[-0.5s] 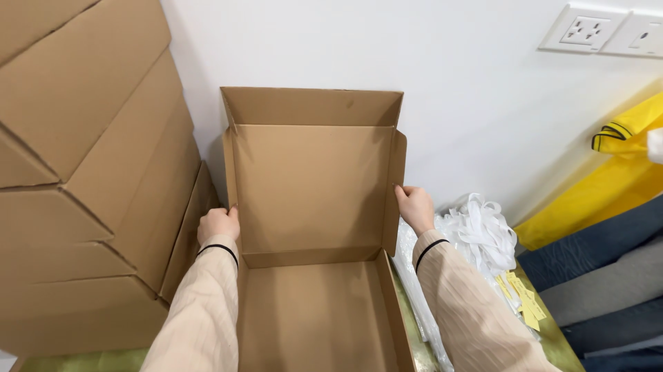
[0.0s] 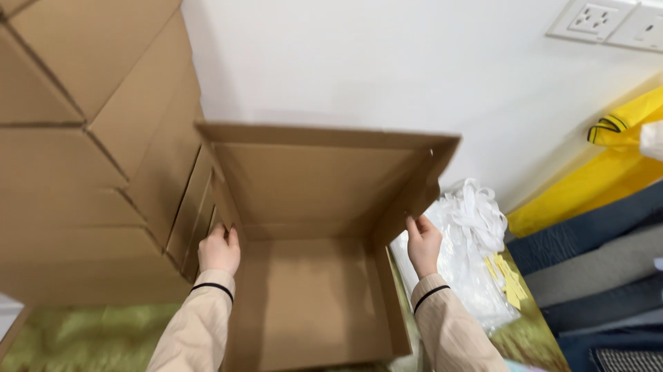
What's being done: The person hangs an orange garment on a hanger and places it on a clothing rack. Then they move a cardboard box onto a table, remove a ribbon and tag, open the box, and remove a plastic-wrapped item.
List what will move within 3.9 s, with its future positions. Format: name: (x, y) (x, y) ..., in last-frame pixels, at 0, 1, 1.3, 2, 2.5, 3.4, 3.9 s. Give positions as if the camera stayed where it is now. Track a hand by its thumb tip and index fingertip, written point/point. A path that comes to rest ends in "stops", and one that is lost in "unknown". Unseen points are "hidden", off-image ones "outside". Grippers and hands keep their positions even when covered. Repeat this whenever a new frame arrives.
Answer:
brown cardboard mailer box: (316, 246) (319, 321) (318, 323) (331, 308) (326, 276) (302, 294) (299, 293)
left hand: (234, 230)/(225, 230) outside outside/(226, 366) (217, 307)/(199, 295) (214, 262)/(185, 246) (245, 350)/(211, 335) (262, 315)/(244, 290)
right hand: (409, 217)/(406, 213) outside/(412, 354) outside/(414, 341) (457, 298)/(449, 275) (432, 258)/(447, 232) (360, 335)/(384, 305) (337, 299)/(356, 271)

